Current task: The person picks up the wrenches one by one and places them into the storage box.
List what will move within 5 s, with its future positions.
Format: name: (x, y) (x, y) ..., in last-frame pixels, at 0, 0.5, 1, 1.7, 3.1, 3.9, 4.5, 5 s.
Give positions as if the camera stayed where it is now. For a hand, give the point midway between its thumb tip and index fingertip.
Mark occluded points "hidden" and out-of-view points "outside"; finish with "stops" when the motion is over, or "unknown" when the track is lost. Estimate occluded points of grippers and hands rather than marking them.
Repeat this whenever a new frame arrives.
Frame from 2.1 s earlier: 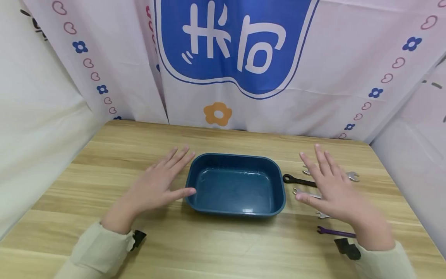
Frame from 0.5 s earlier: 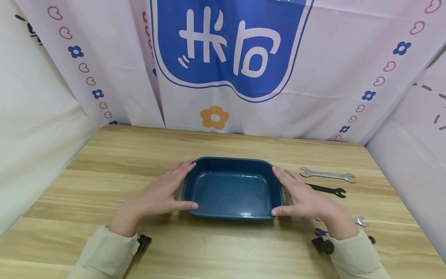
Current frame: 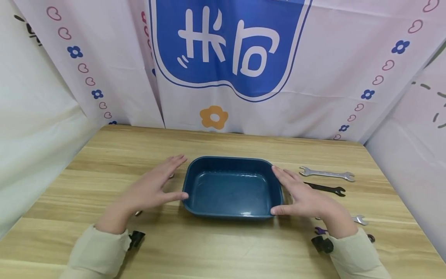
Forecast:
large shiny silver wrench: (153, 195) (153, 195) (153, 195) (152, 193) (150, 197) (150, 192) (150, 183) (158, 178)
left hand: (182, 176) (163, 170) (156, 186) (149, 195) (143, 200) (143, 195) (144, 187) (153, 182)

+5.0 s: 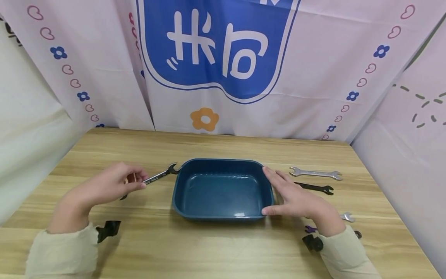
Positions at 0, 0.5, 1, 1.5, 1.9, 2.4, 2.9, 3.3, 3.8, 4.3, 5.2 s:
large shiny silver wrench: (148, 182) (166, 180) (192, 182) (211, 189) (215, 198) (214, 205) stops
left hand: (142, 186) (160, 184) (184, 185) (203, 192) (206, 200) (206, 207) (204, 210) (204, 209) (208, 206) (209, 189) (195, 178)

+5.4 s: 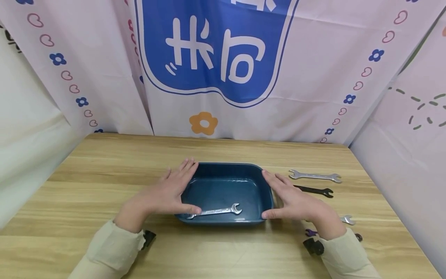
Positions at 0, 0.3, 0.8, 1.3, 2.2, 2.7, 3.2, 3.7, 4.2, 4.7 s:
purple wrench: (334, 235) (334, 235) (334, 235) (334, 235) (334, 235) (333, 235) (332, 233) (332, 232) (330, 227) (320, 217)

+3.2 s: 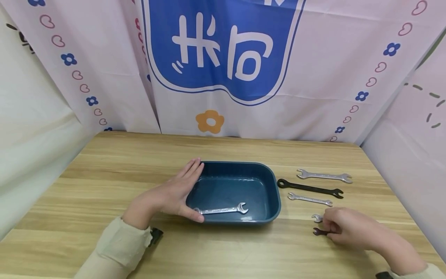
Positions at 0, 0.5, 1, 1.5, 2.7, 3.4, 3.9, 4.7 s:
purple wrench: (342, 235) (342, 235) (339, 229) (330, 218) (304, 192) (276, 182) (255, 180) (246, 187)
right hand: (320, 233) (320, 232) (314, 224) (307, 213) (281, 193) (253, 182) (234, 180) (226, 190)

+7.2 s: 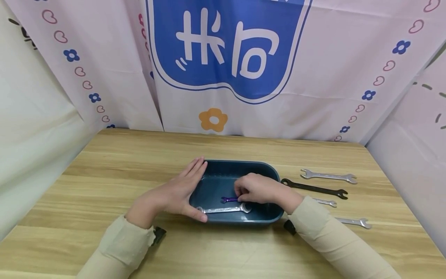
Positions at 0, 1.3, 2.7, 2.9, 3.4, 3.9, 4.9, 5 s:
right hand: (232, 199) (251, 199) (309, 196) (314, 198) (323, 208) (325, 217) (321, 219) (322, 220)

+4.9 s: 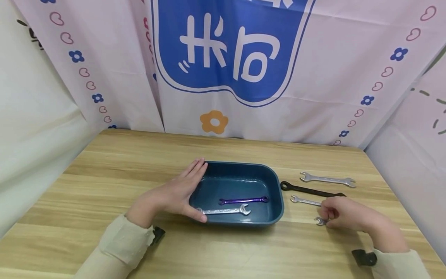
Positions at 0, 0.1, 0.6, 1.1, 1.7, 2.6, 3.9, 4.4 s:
medium silver wrench: (343, 225) (343, 225) (344, 226) (344, 224) (341, 214) (323, 198) (276, 185) (261, 185)
right hand: (320, 222) (321, 222) (324, 223) (319, 219) (316, 211) (297, 196) (253, 185) (239, 187)

